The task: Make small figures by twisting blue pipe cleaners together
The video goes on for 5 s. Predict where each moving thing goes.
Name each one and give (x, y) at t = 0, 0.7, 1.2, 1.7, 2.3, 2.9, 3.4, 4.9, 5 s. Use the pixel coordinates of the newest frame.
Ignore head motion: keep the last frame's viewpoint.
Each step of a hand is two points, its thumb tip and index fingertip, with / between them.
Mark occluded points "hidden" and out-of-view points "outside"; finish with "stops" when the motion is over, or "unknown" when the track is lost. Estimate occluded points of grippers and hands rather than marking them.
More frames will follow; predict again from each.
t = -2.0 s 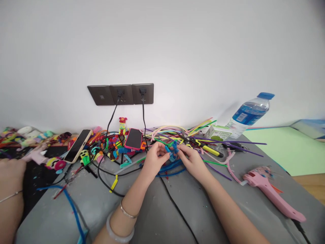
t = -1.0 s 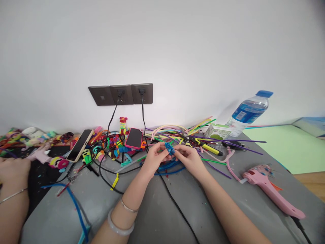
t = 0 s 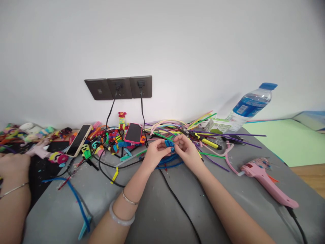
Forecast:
small folded blue pipe cleaner: (170, 144) (158, 138) (152, 134) (152, 136) (166, 149) (170, 149) (165, 148) (161, 145) (162, 145)
blue pipe cleaner: hidden (169, 161) (185, 154) (184, 139) (181, 142) (186, 139) (187, 139) (190, 134) (190, 134)
left hand: (175, 148)/(171, 146) (164, 139)/(163, 139) (159, 135)/(157, 135) (158, 139)/(157, 137) (169, 143)/(174, 146) (172, 152)/(179, 148) (175, 150)/(174, 147) (171, 146)/(171, 141) (172, 147)/(171, 142)
right hand: (172, 145)/(174, 143) (170, 158)/(169, 160) (178, 141)/(182, 145) (179, 139)/(179, 147) (186, 135)/(182, 140) (188, 134)/(183, 140) (189, 133)/(184, 140) (188, 133)/(190, 133) (187, 133)/(189, 134)

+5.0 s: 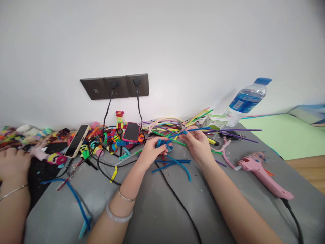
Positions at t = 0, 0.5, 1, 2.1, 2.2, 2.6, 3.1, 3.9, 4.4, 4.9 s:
small folded blue pipe cleaner: (160, 143) (159, 145) (156, 141) (154, 141) (154, 141) (153, 140) (154, 141) (156, 142) (165, 155) (174, 170)
blue pipe cleaner: (186, 131) (179, 137) (181, 136) (179, 139) (179, 139) (180, 139) (178, 143) (177, 145) (176, 144) (170, 144)
left hand: (169, 144)/(169, 139) (169, 146)/(167, 145) (166, 140)/(164, 138) (163, 141)/(163, 138) (163, 141)/(163, 138) (164, 140)/(162, 139) (166, 141)/(163, 140) (167, 143)/(165, 140) (171, 153)/(173, 150) (171, 143)/(167, 144)
right hand: (184, 130)/(185, 131) (176, 136)/(177, 137) (177, 135)/(180, 137) (175, 137)/(179, 139) (175, 137)/(179, 139) (175, 139)/(176, 139) (176, 143)/(176, 143) (178, 146)/(176, 148) (175, 143)/(177, 143) (170, 145)/(172, 146)

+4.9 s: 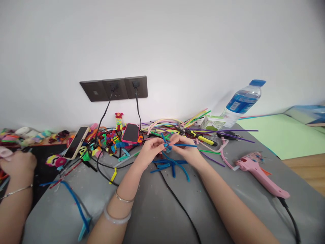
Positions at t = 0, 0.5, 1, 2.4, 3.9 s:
left hand: (169, 144)/(166, 145) (169, 145)/(167, 149) (173, 158)/(169, 161) (167, 141)/(166, 140) (168, 141)/(162, 142)
right hand: (169, 146)/(171, 147) (174, 142)/(173, 142) (172, 146)/(171, 144) (170, 144)/(171, 147) (176, 139)/(178, 140)

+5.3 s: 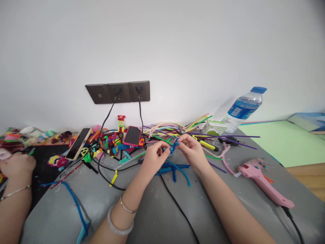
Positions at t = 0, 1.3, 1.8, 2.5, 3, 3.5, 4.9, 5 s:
blue pipe cleaner: (174, 146) (171, 144) (172, 145) (169, 147) (155, 139) (154, 138) (159, 156) (160, 160)
curved light blue pipe cleaner: (182, 171) (182, 171) (182, 171) (182, 171) (182, 171) (171, 156) (175, 162) (176, 164)
left hand: (171, 150)/(170, 151) (165, 147)/(168, 149) (166, 148)/(169, 149) (167, 146)/(165, 145) (157, 138)/(155, 137) (156, 137)/(154, 135) (164, 143)/(169, 147) (163, 143)/(170, 149)
right hand: (176, 143)/(178, 142) (175, 142)/(178, 139) (176, 142)/(178, 138) (171, 147)/(172, 146) (162, 166)/(161, 165) (165, 163)/(161, 164) (175, 143)/(171, 138) (172, 146)/(168, 141)

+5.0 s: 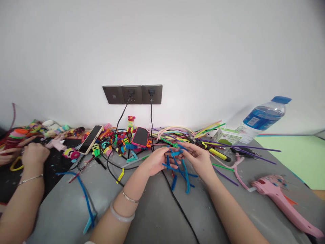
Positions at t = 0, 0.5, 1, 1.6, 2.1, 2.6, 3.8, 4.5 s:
blue pipe cleaner: (168, 163) (167, 187) (167, 187) (167, 187) (167, 187) (167, 187) (167, 186) (176, 148)
curved light blue pipe cleaner: (185, 168) (185, 172) (184, 170) (184, 170) (184, 170) (184, 171) (187, 187) (187, 187)
left hand: (172, 146)/(178, 153) (176, 150)/(178, 156) (176, 155)/(177, 154) (176, 155)/(179, 152) (176, 158)/(178, 153) (177, 154)/(175, 151) (164, 139)/(163, 139) (171, 143)/(171, 146)
right hand: (180, 150)/(177, 144) (179, 152)/(174, 150) (181, 149)/(184, 149) (182, 149)/(178, 145) (178, 151)/(177, 152) (178, 150)/(180, 150) (169, 181)/(161, 182) (179, 149)/(179, 151)

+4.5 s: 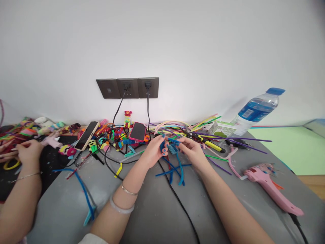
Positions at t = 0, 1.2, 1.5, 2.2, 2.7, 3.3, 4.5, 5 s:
blue pipe cleaner: (173, 142) (156, 146) (158, 145) (163, 149) (164, 148) (151, 142) (165, 146) (174, 153)
blue pipe cleaner: hidden (180, 175) (180, 175) (180, 175) (180, 175) (179, 175) (190, 135) (200, 136)
left hand: (168, 137)/(168, 139) (159, 131)/(155, 142) (150, 132)/(155, 140) (151, 138)/(164, 140) (155, 136)/(164, 144) (139, 129)/(149, 144) (176, 152)/(176, 143) (174, 158)/(182, 148)
right hand: (175, 143)/(175, 144) (174, 152)/(166, 154) (173, 149)/(168, 147) (170, 150)/(172, 152) (167, 151)/(166, 155) (166, 164)/(174, 166) (188, 135)/(185, 134) (192, 134)/(189, 132)

